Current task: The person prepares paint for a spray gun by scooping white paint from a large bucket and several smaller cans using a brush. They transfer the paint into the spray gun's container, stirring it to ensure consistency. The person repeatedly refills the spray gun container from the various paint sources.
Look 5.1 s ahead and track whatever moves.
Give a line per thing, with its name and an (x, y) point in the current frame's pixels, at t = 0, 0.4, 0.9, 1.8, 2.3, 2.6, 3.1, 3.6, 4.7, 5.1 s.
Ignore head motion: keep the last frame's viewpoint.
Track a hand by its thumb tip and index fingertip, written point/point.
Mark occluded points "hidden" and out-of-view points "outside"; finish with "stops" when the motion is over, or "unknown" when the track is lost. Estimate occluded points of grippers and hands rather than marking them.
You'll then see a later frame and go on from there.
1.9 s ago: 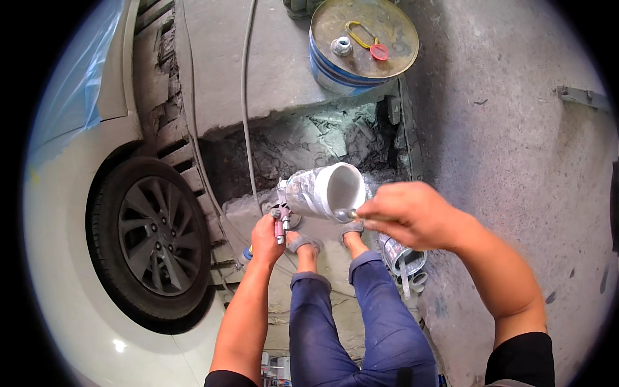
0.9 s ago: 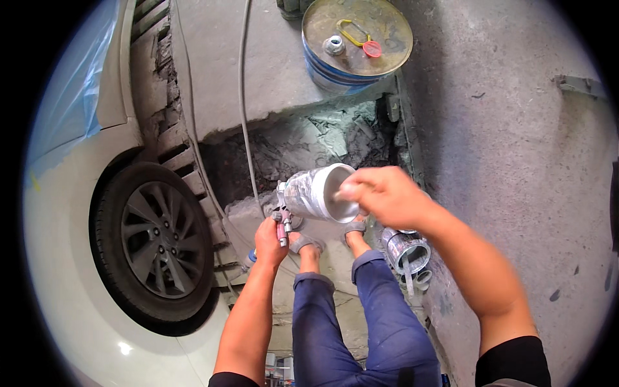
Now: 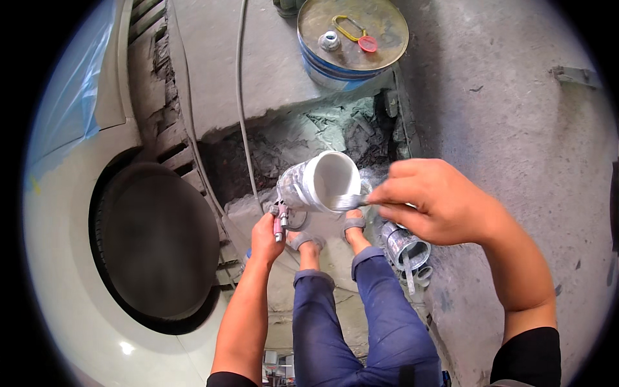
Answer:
spray gun with translucent cup: (306, 189) (308, 192) (302, 190) (289, 198) (277, 175) (292, 174) (310, 152) (296, 167) (282, 211) (280, 211)
paintbrush with wooden handle: (360, 201) (357, 174) (371, 178) (416, 139) (350, 200) (375, 200) (381, 219) (383, 218) (374, 185) (372, 182)
round gray cup lid: (296, 220) (296, 224) (289, 218) (310, 213) (323, 210) (350, 205) (356, 225) (359, 222) (345, 191) (343, 188)
left hand: (281, 223)/(279, 216) (280, 227)/(280, 220) (275, 222)/(275, 215) (273, 223)/(276, 213) (302, 214)/(298, 219) (311, 211)/(307, 211) (314, 193)/(307, 193) (292, 207)/(286, 203) (269, 258)/(270, 250) (270, 260)/(269, 255)
right hand: (393, 197)/(387, 189) (382, 200)/(383, 187) (401, 195)/(394, 184) (439, 161)/(429, 156) (348, 217)/(345, 209) (366, 217)/(367, 208) (369, 233)/(371, 225) (369, 231)/(373, 223) (359, 201)/(361, 193) (357, 199)/(359, 190)

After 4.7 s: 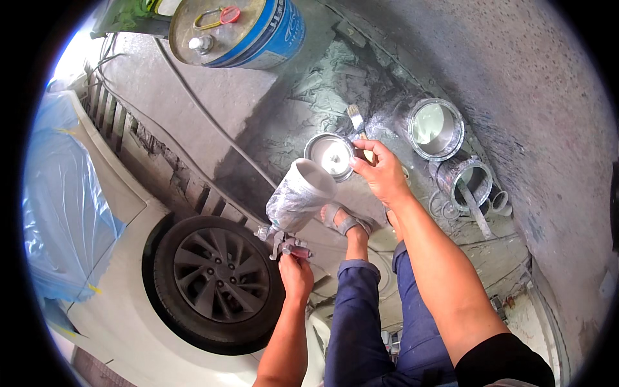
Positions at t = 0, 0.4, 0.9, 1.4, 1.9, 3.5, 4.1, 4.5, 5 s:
spray gun with translucent cup: (294, 206) (294, 207) (266, 184) (249, 162) (228, 157) (259, 138) (253, 136) (252, 137) (261, 137)
paintbrush with wooden handle: (361, 131) (357, 129) (352, 136) (348, 150) (373, 144) (334, 187) (341, 179) (360, 171) (356, 174)
round gray cup lid: (330, 157) (327, 155) (323, 160) (318, 176) (305, 166) (333, 169) (330, 169) (330, 171) (333, 175)
left hand: (300, 258)/(298, 250) (303, 259)/(301, 254) (306, 223)/(307, 224) (301, 200)/(300, 200) (289, 188)/(290, 191) (312, 187)/(308, 189) stops
right hand: (351, 160)/(353, 147) (348, 158)/(350, 146) (346, 161)/(348, 148) (340, 179)/(343, 165) (386, 160)/(386, 148) (334, 183)/(341, 179) (349, 172)/(359, 172) (361, 167)/(369, 169) (359, 166)/(368, 168)

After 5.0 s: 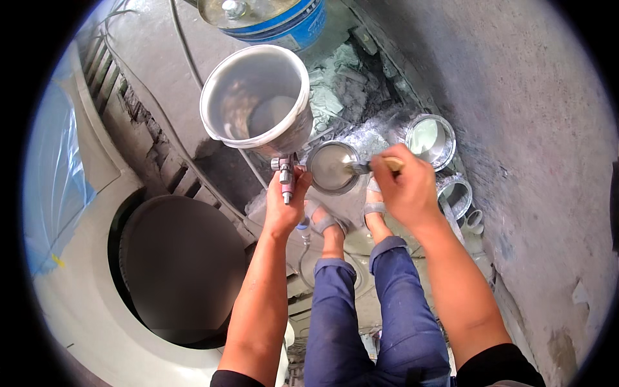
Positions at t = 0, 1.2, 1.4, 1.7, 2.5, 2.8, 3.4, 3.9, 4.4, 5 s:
spray gun with translucent cup: (268, 116) (277, 111) (280, 114) (283, 108) (269, 112) (264, 119) (274, 115) (256, 114) (243, 130) (238, 132)
paintbrush with wooden handle: (369, 166) (354, 182) (370, 169) (376, 172) (349, 187) (358, 183) (373, 171) (347, 170) (358, 189) (383, 134)
round gray cup lid: (334, 167) (337, 171) (337, 174) (340, 174) (335, 181) (333, 176) (333, 173) (331, 171) (323, 164) (312, 166)
left hand: (310, 175)/(303, 176) (312, 174)/(306, 175) (313, 176)/(306, 176) (314, 172)/(309, 178) (308, 177)/(305, 179) (305, 177)/(301, 177) (310, 176)/(303, 178) (305, 174)/(299, 179) (300, 173)/(294, 177) (288, 176)/(285, 182)
right hand: (374, 159)/(381, 163) (362, 178)/(370, 179) (370, 171)/(378, 172) (371, 179)/(376, 178) (361, 207)/(358, 193) (362, 189)/(365, 183) (373, 179)/(381, 177) (360, 183)/(357, 169) (363, 181)/(367, 182) (400, 138)/(399, 136)

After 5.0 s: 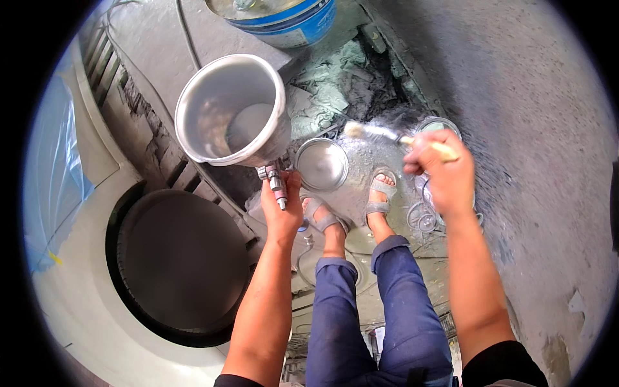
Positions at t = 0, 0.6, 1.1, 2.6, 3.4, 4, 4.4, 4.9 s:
spray gun with translucent cup: (246, 127) (225, 141) (297, 166) (275, 137) (354, 166) (392, 158) (374, 158) (274, 152)
paintbrush with wooden handle: (399, 137) (370, 158) (402, 175) (469, 147) (481, 159) (491, 170) (491, 164) (448, 172)
round gray cup lid: (321, 164) (312, 170) (384, 191) (447, 160) (456, 171) (468, 171) (462, 168) (419, 161)
left hand: (296, 174)/(292, 180) (285, 181)/(284, 187) (337, 202)/(335, 206) (296, 181)/(287, 182) (336, 207)/(330, 197) (364, 215)/(361, 195) (346, 216)/(343, 212) (310, 213)/(310, 215)
right hand: (416, 142)/(414, 140) (367, 161)/(364, 155) (405, 207)/(412, 197) (451, 174)/(457, 164) (454, 185)/(463, 178) (460, 191)/(472, 185) (459, 186)/(471, 180) (433, 181)/(442, 176)

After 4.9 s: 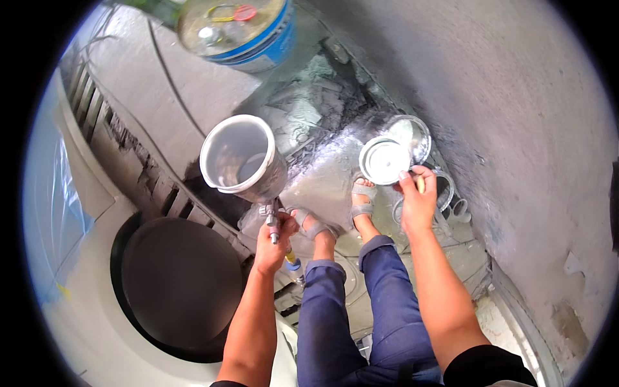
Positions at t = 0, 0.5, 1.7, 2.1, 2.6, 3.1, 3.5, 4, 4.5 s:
spray gun with translucent cup: (253, 172) (187, 172) (230, 178) (249, 176) (255, 167) (253, 185) (273, 185) (291, 191) (282, 184)
paintbrush with wooden handle: (414, 164) (289, 178) outside (241, 1) (214, 1) (194, 76) (230, 150) (265, 177) (244, 147)
round gray cup lid: (385, 160) (259, 192) (271, 178) (273, 184) (276, 190) (279, 210) (295, 221) (314, 225) (305, 222)
large blue metal drum: (238, 32) (238, 32) (238, 32) (238, 21) (234, 22) (221, 70) (236, 109) (259, 112) (245, 108)
left hand: (293, 222)/(293, 224) (241, 217)/(244, 217) (257, 200)/(253, 197) (262, 210)/(253, 200) (264, 205)/(261, 204) (270, 224)/(266, 219) (284, 228)/(283, 225) (301, 229)/(302, 225) (294, 227)/(293, 224)
right hand: (401, 175)/(410, 169) (288, 201)/(293, 188) outside (249, 6)/outside (230, 11)/(237, 12) (211, 89)/(220, 86) (241, 162)/(250, 158) (272, 179)/(276, 171) (254, 159)/(261, 154)

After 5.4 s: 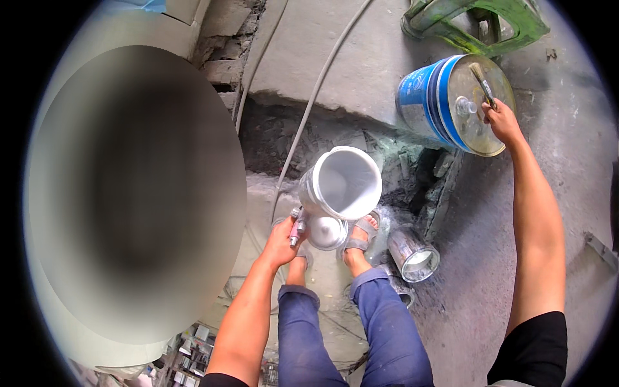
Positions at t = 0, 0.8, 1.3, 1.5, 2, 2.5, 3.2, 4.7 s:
spray gun with translucent cup: (327, 191) (321, 191) (330, 201) (337, 213) (347, 227) (359, 232) (362, 234) (365, 234)
paintbrush with wooden handle: (486, 89) (497, 129) (404, 238) (405, 255) (407, 287) (443, 280) (430, 297) (443, 273)
round gray cup lid: (327, 231) (319, 230) (317, 235) (319, 240) (322, 245) (334, 249) (336, 252) (334, 265)
left hand: (305, 233)/(303, 223) (300, 229)/(295, 224) (294, 232)/(295, 228) (297, 236)/(301, 229) (303, 244)/(307, 236) (320, 253)/(323, 240) (323, 254)/(326, 239) (323, 259)/(319, 252)
right hand: (482, 102)/(486, 112) (493, 142)/(503, 151) (429, 266)/(428, 244) (398, 255)/(394, 241) (428, 302)/(426, 289) (448, 299)/(449, 290) (447, 302)/(447, 294) (461, 279)/(458, 275)

